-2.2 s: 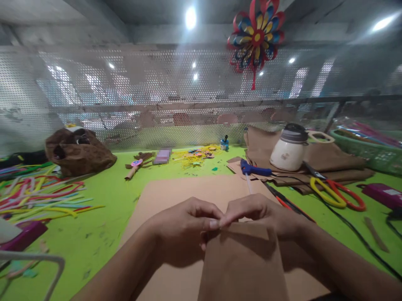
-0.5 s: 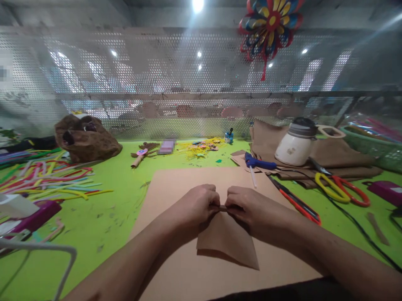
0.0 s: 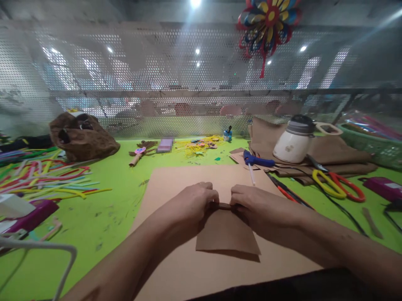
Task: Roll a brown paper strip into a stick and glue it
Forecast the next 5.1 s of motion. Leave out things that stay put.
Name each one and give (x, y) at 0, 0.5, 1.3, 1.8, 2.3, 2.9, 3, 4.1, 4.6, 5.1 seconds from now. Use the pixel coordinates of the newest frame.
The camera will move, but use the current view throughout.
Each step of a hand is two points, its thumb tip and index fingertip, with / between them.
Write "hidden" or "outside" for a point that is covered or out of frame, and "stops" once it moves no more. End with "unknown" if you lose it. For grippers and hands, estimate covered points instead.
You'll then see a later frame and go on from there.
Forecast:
small brown paper sheet: (227, 229) (227, 230) (213, 225) (219, 222) (227, 218) (235, 214) (236, 215) (236, 218) (257, 240) (229, 212)
left hand: (209, 209)/(216, 212) (208, 212)/(215, 214) (213, 189)/(202, 204) (222, 200)/(213, 209) (225, 201)/(227, 206) (222, 197)/(218, 211) (221, 198)/(216, 212) (215, 202)/(212, 210) (230, 219)/(227, 222) unknown
right hand: (239, 210)/(237, 216) (243, 211)/(242, 217) (225, 207)/(228, 210) (231, 204)/(221, 199) (231, 187)/(225, 182) (233, 188)/(236, 194) (234, 187)/(236, 193) (232, 195)/(235, 199) (252, 209)/(227, 198) (241, 202)/(235, 202)

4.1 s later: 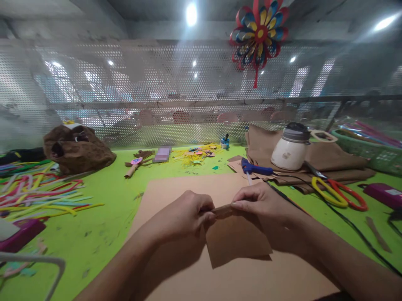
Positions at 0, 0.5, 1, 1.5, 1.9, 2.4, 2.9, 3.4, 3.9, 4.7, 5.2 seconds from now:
small brown paper sheet: (236, 235) (259, 264) (228, 229) (224, 240) (224, 239) (225, 241) (225, 239) (224, 238) (224, 240) (213, 238) (229, 241)
left hand: (213, 218)/(211, 226) (229, 239)/(226, 241) unknown
right hand: (230, 209)/(235, 213) (251, 227)/(225, 214) (240, 219)/(234, 218) (223, 218)/(222, 221) (224, 216)/(225, 222) (231, 221)/(232, 230) (235, 223)/(235, 226) (240, 222)/(236, 226) (233, 224)/(230, 227) (234, 219)/(222, 214) (238, 214)/(222, 204)

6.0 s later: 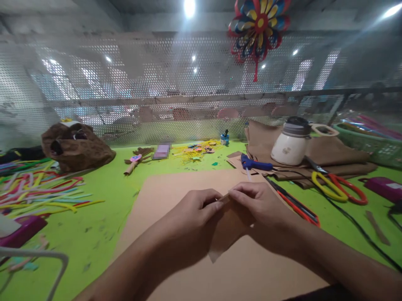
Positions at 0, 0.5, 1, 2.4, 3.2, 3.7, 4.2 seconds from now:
small brown paper sheet: (227, 224) (230, 219) (233, 227) (229, 217) (226, 220) (229, 239) (227, 231)
left hand: (228, 206)/(228, 213) (229, 207)/(226, 223) (227, 209)/(228, 224) (223, 202)/(220, 210) (218, 194)/(224, 200) (220, 215)/(219, 215) (212, 212)/(211, 215)
right hand: (229, 195)/(229, 204) (231, 199)/(229, 204) (232, 202)/(231, 205) (242, 180)/(237, 184) (237, 209)/(229, 209) (225, 213)/(226, 219) (234, 213)/(236, 221)

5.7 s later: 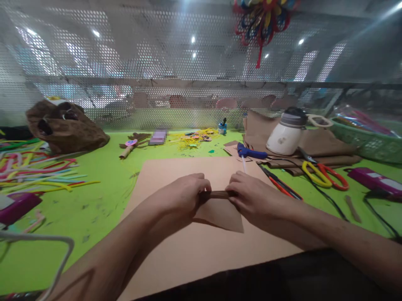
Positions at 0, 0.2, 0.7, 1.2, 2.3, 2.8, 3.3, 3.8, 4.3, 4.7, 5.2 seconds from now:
small brown paper sheet: (219, 210) (220, 212) (220, 211) (214, 199) (219, 200) (224, 195) (227, 195) (225, 195) (226, 193) (228, 186) (233, 200)
left hand: (198, 201)/(206, 201) (198, 198)/(203, 202) (204, 198)/(205, 201) (204, 195)/(206, 195) (218, 189)/(219, 197) (216, 194)/(216, 203) (221, 190)/(216, 203) (218, 187)/(218, 197) (219, 186)/(216, 199) (207, 187)/(211, 187) (212, 191)/(208, 193)
right hand: (231, 198)/(229, 202) (232, 200)/(230, 206) (236, 202)/(230, 203) (221, 193)/(215, 193) (227, 180)/(222, 183) (232, 188)/(226, 189) (233, 186)/(230, 193) (227, 191)/(218, 184) (223, 187)/(224, 192) (230, 173)/(234, 180) (251, 163)/(236, 173)

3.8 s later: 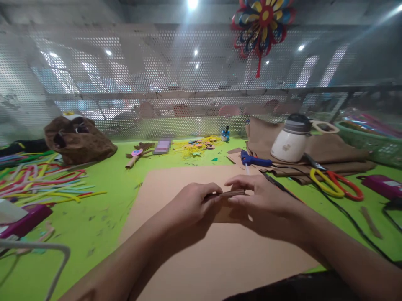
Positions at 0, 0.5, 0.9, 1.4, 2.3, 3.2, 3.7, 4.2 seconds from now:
small brown paper sheet: (229, 207) (230, 205) (232, 198) (237, 213) (224, 206) (218, 217) (218, 221) (220, 220)
left hand: (222, 198)/(222, 209) (222, 198)/(219, 211) (210, 198)/(214, 198) (215, 204)/(211, 205) (223, 201)/(223, 207) (216, 204)/(214, 206) (209, 209)/(210, 209) (211, 210)/(211, 208)
right hand: (231, 203)/(222, 195) (227, 199)/(227, 204) (233, 184)/(237, 190) (254, 174)/(239, 185) (233, 211)/(230, 219) (220, 205)/(218, 206) (222, 204)/(222, 208) (223, 206)/(224, 210)

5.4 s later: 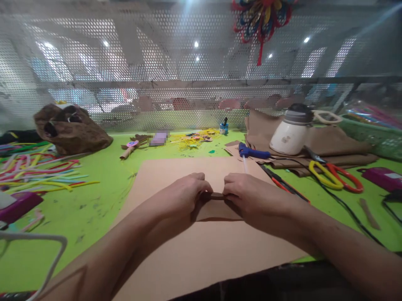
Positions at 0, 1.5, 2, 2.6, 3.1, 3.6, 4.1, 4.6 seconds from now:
left hand: (199, 204)/(210, 203) (209, 201)/(208, 203) (195, 206)/(200, 206) (199, 202)/(200, 202) (197, 201)/(197, 201) (197, 195)/(198, 196) (204, 201)/(198, 204) (195, 201)/(196, 203)
right hand: (229, 200)/(231, 207) (228, 204)/(231, 207) (231, 202)/(235, 209) (231, 205)/(233, 209) (235, 205)/(237, 210) (238, 196)/(238, 205) (239, 207)/(240, 213) (236, 204)/(237, 211)

